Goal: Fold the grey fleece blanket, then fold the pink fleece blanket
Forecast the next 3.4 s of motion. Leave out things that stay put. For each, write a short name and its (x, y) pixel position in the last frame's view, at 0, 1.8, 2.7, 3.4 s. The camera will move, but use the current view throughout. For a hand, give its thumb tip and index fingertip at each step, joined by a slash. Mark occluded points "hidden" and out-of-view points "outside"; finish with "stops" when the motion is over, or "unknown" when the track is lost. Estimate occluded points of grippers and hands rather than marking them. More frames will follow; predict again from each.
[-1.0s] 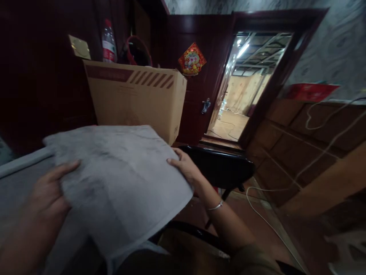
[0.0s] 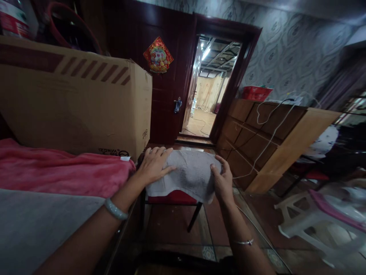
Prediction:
small folded grey fleece blanket: (188, 173) (160, 186) stops
right hand: (213, 164)/(215, 156) (120, 221)/(111, 196) unknown

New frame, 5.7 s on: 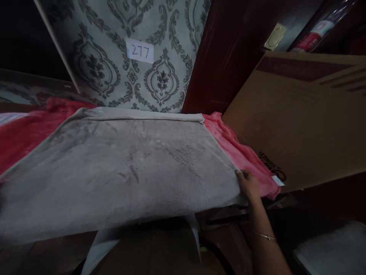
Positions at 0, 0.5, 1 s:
large grey fleece blanket with pale border: (134, 168) (140, 173) (141, 168)
right hand: (236, 170)/(236, 174) (240, 183)/(238, 185) (194, 162)/(192, 155)

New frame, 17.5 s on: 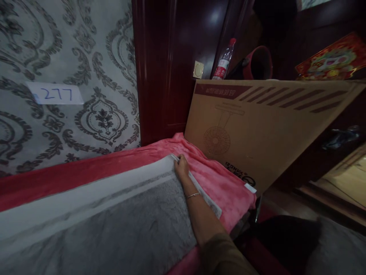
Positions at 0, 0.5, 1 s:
large grey fleece blanket with pale border: (103, 225) (108, 224) (94, 259)
right hand: (177, 161)/(177, 157) (180, 161)/(178, 156) (180, 166)/(180, 166)

